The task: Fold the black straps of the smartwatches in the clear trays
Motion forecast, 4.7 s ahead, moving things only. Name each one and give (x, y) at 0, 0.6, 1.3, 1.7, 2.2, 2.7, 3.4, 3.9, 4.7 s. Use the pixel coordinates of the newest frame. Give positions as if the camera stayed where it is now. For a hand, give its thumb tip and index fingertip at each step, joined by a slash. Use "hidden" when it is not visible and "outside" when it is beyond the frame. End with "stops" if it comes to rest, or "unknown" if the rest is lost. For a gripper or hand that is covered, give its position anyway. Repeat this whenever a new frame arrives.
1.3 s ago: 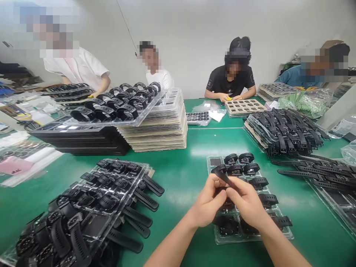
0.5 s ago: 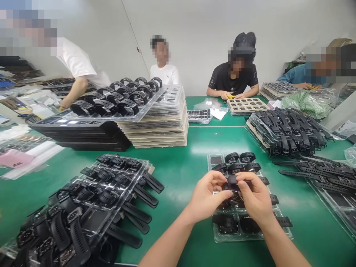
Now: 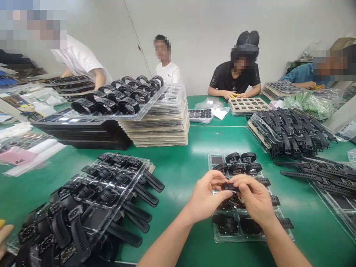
black smartwatch: (231, 191) (230, 190) (228, 188) (237, 189) (235, 179) (217, 157) stops
clear tray of folded smartwatches: (249, 197) (249, 197) (249, 197) (249, 197) (249, 197) (249, 197) (249, 197) (224, 175) (201, 154)
left hand: (231, 193)/(225, 181) (231, 193)/(231, 184) (231, 189)/(229, 181) (226, 189)/(235, 187) (213, 182)/(220, 176) (201, 172)/(207, 170) (215, 229)/(210, 197) (205, 210)/(200, 184) (189, 176)/(184, 158)
right hand: (239, 183)/(232, 189) (234, 184)/(228, 183) (232, 185)/(221, 178) (228, 188)/(230, 184) (229, 170)/(227, 166) (212, 157)/(212, 153) (263, 166)/(260, 160) (247, 181)/(244, 173) (145, 108)/(142, 112)

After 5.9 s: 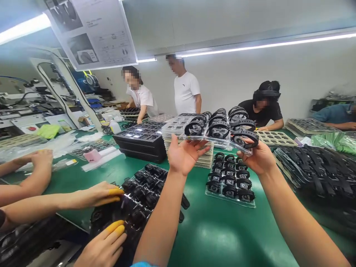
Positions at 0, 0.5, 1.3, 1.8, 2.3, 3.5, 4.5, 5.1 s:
clear tray of folded smartwatches: (221, 128) (249, 160) (233, 171) (231, 171) (234, 171) stops
clear tray of unfolded smartwatches: (138, 199) (138, 199) (138, 199) (138, 199) (138, 199) (140, 205) (130, 198) (129, 199)
left hand: (179, 133)/(198, 133) (221, 163)/(223, 160) (213, 178)/(211, 173) (213, 177)/(212, 173) (109, 261)/(107, 256) (109, 249)/(103, 253) (101, 226)/(91, 218) (114, 234)/(103, 227)
right hand: (244, 139)/(243, 136) (270, 178)/(263, 172) (253, 184)/(250, 179) (254, 184)/(253, 179) (251, 191)/(252, 188) (176, 232)/(174, 232) (176, 221)/(177, 223) (130, 214)/(138, 207)

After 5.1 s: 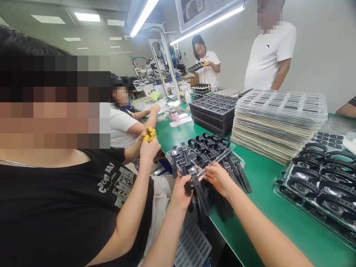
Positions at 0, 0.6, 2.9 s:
clear tray of unfolded smartwatches: (200, 154) (200, 155) (199, 144)
left hand: (192, 175)/(185, 166) (189, 188)/(189, 179) unknown
right hand: (204, 167)/(208, 164) (209, 172)/(213, 164) (234, 137)/(231, 149)

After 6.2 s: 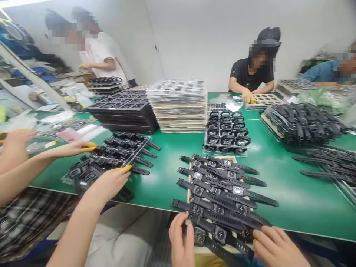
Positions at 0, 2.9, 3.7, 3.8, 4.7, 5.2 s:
beige tray of unfolded smartwatches: (220, 202) (246, 184) (245, 176) stops
black smartwatch: (199, 236) hidden (224, 177) (227, 177) (252, 195) (252, 192)
left hand: (186, 226)/(186, 216) (234, 216)/(226, 205) (223, 170)/(224, 167) (225, 169)/(228, 167) (240, 183)/(233, 180) (249, 186)/(248, 188)

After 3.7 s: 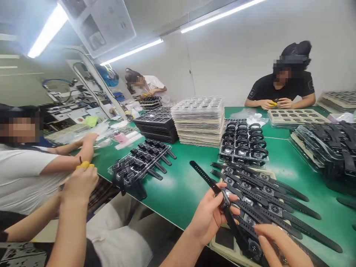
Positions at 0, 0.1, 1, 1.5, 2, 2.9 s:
black smartwatch: (224, 200) (227, 201) (254, 233) (256, 228) (258, 233) (249, 219)
left hand: (223, 191)/(226, 189) (226, 192)/(230, 190) (239, 212)/(235, 207) (251, 220)/(252, 221) (262, 239)/(265, 228) (238, 208)/(245, 204)

